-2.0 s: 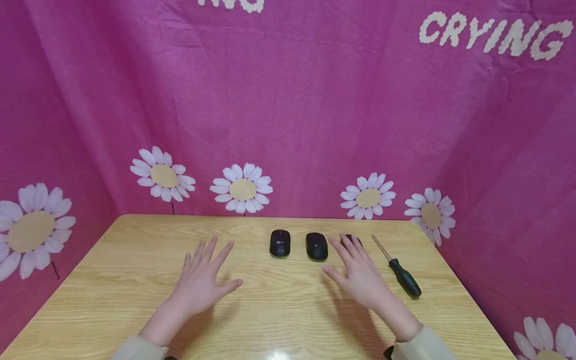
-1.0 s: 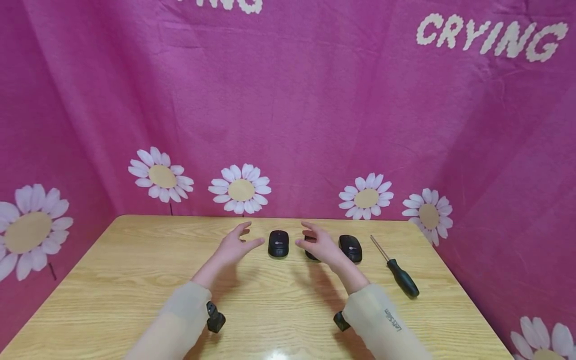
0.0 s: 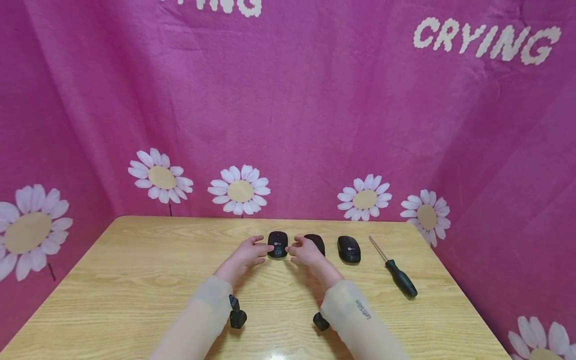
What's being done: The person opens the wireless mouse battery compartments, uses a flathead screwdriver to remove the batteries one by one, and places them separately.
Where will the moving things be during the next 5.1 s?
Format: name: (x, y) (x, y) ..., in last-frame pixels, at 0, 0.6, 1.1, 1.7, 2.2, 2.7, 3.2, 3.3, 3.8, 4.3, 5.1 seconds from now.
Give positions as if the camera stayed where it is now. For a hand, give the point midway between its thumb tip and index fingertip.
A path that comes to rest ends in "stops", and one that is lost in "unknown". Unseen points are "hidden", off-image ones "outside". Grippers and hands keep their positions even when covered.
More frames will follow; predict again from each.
black wireless mouse: (277, 245) (278, 246) (278, 243) (276, 232) (278, 226) (281, 232) (282, 248) (282, 252) (282, 266) (283, 270) (284, 271)
left hand: (273, 239) (274, 241) (275, 240) (274, 228) (275, 225) (277, 231) (274, 249) (273, 253) (272, 265) (276, 269) (280, 270)
right hand: (293, 240) (290, 243) (291, 239) (291, 230) (293, 226) (297, 231) (298, 247) (299, 251) (299, 266) stops

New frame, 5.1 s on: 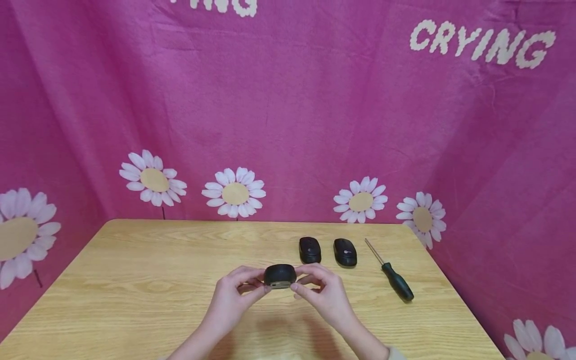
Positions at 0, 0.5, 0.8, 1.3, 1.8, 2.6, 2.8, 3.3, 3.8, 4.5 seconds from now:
black wireless mouse: (280, 276) (279, 282) (278, 285) (276, 293) (274, 301) (274, 304) (273, 303) (272, 303) (271, 305) (263, 310)
black mouse battery cover: hidden (279, 270) (278, 268) (277, 271) (276, 278) (276, 282) (276, 281) (275, 280) (275, 269) (266, 253)
left hand: (276, 275) (274, 276) (273, 272) (273, 273) (272, 280) (272, 282) (272, 282) (271, 281) (270, 284) (263, 288)
right hand: (295, 275) (294, 274) (293, 273) (291, 276) (288, 280) (283, 282) (283, 281) (282, 279) (281, 268) (273, 249)

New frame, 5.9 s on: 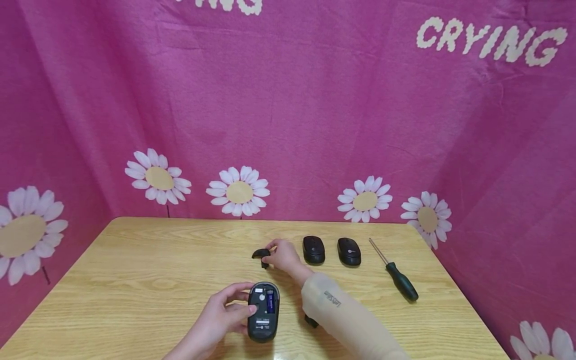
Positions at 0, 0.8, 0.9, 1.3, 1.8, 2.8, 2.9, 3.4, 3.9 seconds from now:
black wireless mouse: (263, 312) (261, 309) (261, 309) (261, 306) (262, 304) (273, 312) (274, 314) (275, 321) (277, 319)
blue battery: (271, 303) (268, 300) (268, 300) (268, 297) (269, 295) (282, 305) (283, 308) (285, 317) (287, 317)
left hand: (262, 289) (261, 288) (260, 288) (260, 285) (262, 282) (272, 290) (273, 291) (278, 295) (279, 292)
right hand: (269, 252) (273, 249) (275, 247) (280, 239) (284, 238) (287, 270) (286, 272) (286, 291) (288, 290)

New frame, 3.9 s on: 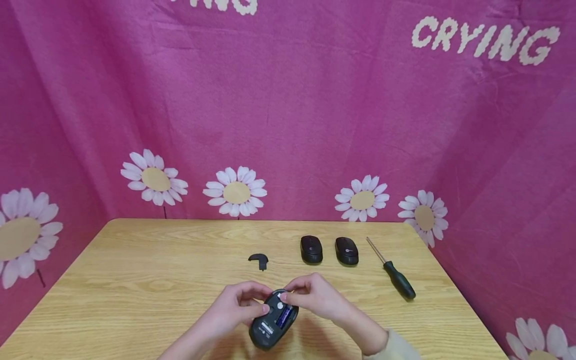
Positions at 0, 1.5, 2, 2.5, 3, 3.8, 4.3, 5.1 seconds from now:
black wireless mouse: (275, 319) (279, 287) (277, 287) (273, 286) (268, 288) (261, 288) stops
blue battery: (284, 317) (288, 292) (286, 293) (281, 291) (275, 292) (268, 292) stops
left hand: (276, 292) (284, 279) (283, 281) (280, 280) (274, 281) (268, 281) stops
right hand: (285, 290) (296, 273) (295, 273) (302, 270) (320, 259) (363, 236) (378, 240) (390, 260)

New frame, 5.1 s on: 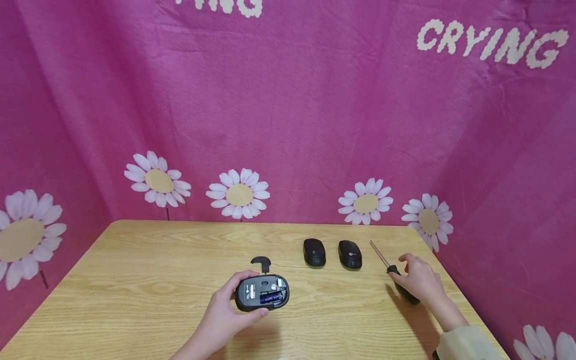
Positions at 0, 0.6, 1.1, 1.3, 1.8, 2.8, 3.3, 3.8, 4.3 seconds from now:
green-handled flathead screwdriver: (397, 278) (397, 277) (396, 276) (396, 276) (399, 272) (394, 245) (389, 239) (375, 245) (357, 259)
right hand: (394, 264) (394, 273) (394, 272) (394, 271) (394, 266) (390, 240) (384, 235) (370, 241) (356, 257)

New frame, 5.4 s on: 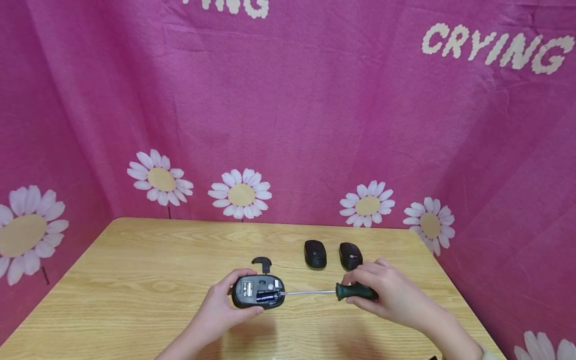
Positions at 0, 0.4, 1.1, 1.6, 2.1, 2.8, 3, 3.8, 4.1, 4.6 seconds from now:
green-handled flathead screwdriver: (347, 291) (346, 293) (340, 296) (339, 298) (341, 295) (340, 298) (338, 297) (330, 300) stops
blue battery: (266, 297) (268, 299) (269, 308) (270, 311) (267, 307) (267, 301) (266, 298) (266, 292) stops
left hand: (266, 286) (267, 288) (270, 294) (270, 297) (267, 292) (265, 289) (266, 287) (264, 284) stops
right hand: (346, 289) (345, 291) (341, 294) (339, 295) (338, 293) (340, 295) (339, 295) (331, 297) stops

